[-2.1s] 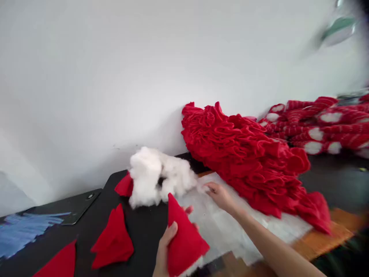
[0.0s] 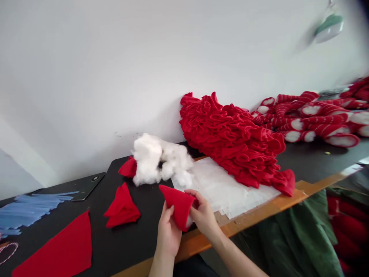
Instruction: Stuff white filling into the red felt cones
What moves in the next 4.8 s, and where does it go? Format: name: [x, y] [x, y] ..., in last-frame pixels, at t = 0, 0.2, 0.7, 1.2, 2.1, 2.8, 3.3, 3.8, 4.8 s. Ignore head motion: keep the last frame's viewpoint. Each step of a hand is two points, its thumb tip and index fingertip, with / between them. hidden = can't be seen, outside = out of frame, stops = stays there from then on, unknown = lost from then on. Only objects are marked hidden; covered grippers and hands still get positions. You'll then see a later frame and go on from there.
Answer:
red felt cone: [178, 205] [179, 198] [182, 205] [179, 210] [169, 212] outside hidden hidden hidden
red felt cone: [120, 203] [120, 203] [120, 203] [120, 203] [120, 203] [120, 203] [120, 203] [120, 203] [182, 195]
small tuft of white filling: [190, 220] [181, 213] [184, 221] [184, 227] [185, 219] hidden hidden hidden hidden
left hand: [175, 204]/[172, 193] [186, 212]/[170, 197] [183, 218]/[173, 209] [176, 220]/[171, 213] [175, 208]/[170, 200] [226, 234]/[228, 235] [207, 250]/[204, 244] [118, 221]/[122, 213] [179, 184]/[185, 188]
right hand: [185, 203]/[184, 193] [189, 203]/[187, 195] [193, 211]/[193, 204] [191, 216]/[192, 212] [188, 212]/[182, 205] outside unknown

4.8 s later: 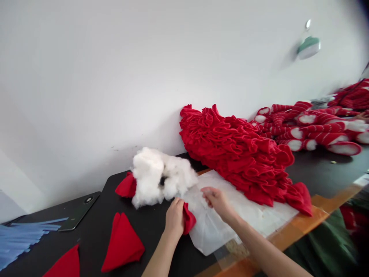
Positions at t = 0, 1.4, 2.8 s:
red felt cone: [187, 219] [223, 221] [227, 230]
left hand: [184, 207]/[191, 210] [200, 224]/[193, 220] [237, 258]/[232, 264]
right hand: [203, 193]/[200, 194] [230, 233]/[220, 217] [234, 242]/[237, 248]

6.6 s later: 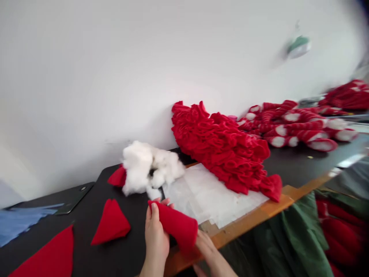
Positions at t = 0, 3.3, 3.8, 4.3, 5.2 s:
red felt cone: [178, 225] [149, 235] [151, 213] [177, 199] [161, 212]
clump of white filling: hidden hidden [167, 171] [196, 175] [173, 223]
left hand: [156, 202]/[160, 200] [140, 214]/[142, 219] [149, 192]/[153, 194] [181, 184]/[180, 183] [152, 195]/[157, 194]

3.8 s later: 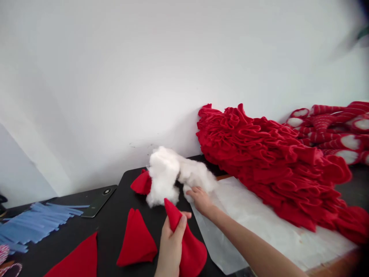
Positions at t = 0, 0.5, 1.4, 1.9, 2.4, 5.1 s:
red felt cone: [187, 242] [213, 223] [201, 244] [202, 240] [215, 237] [214, 270]
clump of white filling: [195, 183] [237, 196] [225, 270] [223, 260] [231, 269] hidden
left hand: [184, 214]/[186, 214] [218, 205]/[216, 202] [189, 219]/[192, 217] [188, 223]/[201, 219] [222, 259]/[211, 246] [212, 253]/[200, 225]
right hand: [195, 201]/[185, 198] [248, 191]/[246, 188] outside/[216, 258] [231, 273]/[219, 227] [228, 260]/[216, 236] outside/[208, 266]

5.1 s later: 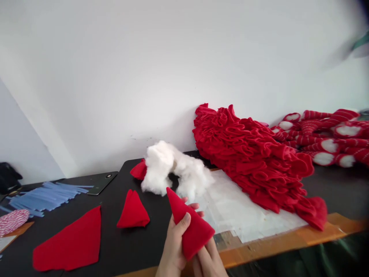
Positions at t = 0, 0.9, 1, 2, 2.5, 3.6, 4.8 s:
red felt cone: [190, 225] [188, 222] [188, 223] [192, 195] [196, 195] [191, 198] [186, 199]
clump of white filling: hidden hidden hidden [184, 204] [195, 208] hidden hidden
clump of white filling: hidden hidden hidden [205, 183] [282, 204] [197, 218] [201, 212]
left hand: [188, 212]/[184, 198] [176, 205]/[181, 199] [177, 206]/[185, 202] [200, 187]/[199, 187] [200, 183]/[199, 184] [192, 210]/[185, 204] [190, 207]/[187, 204]
right hand: [190, 246]/[186, 223] [186, 249]/[175, 234] [184, 248]/[173, 236] [196, 198]/[193, 199] [266, 204]/[267, 200] [205, 218]/[201, 212] [204, 219]/[199, 199]

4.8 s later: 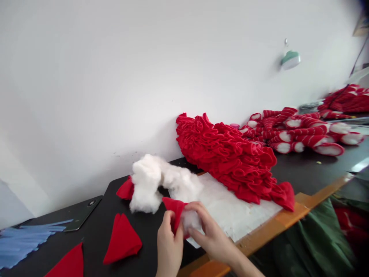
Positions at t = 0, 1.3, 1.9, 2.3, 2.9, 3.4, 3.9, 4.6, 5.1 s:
red felt cone: [175, 212] [178, 221] [179, 222] [177, 225] [162, 231] [164, 230] [139, 229] [152, 230] [158, 238]
clump of white filling: [191, 222] [191, 239] [187, 240] [189, 248] [175, 233] [178, 218] hidden hidden hidden
left hand: [180, 219]/[177, 216] [181, 235]/[177, 223] [178, 231]/[173, 224] [175, 244]/[166, 232] [161, 223]/[170, 218] [174, 227]/[174, 222] [154, 220]/[148, 216] [159, 227]/[158, 217] [151, 229]/[149, 221]
right hand: [194, 228]/[187, 208] [195, 228]/[185, 224] [194, 228]/[184, 221] [195, 229]/[184, 224] [177, 241]/[172, 228] [178, 230]/[170, 229] [176, 195]/[175, 197] [161, 228]/[157, 221] [164, 233]/[162, 224]

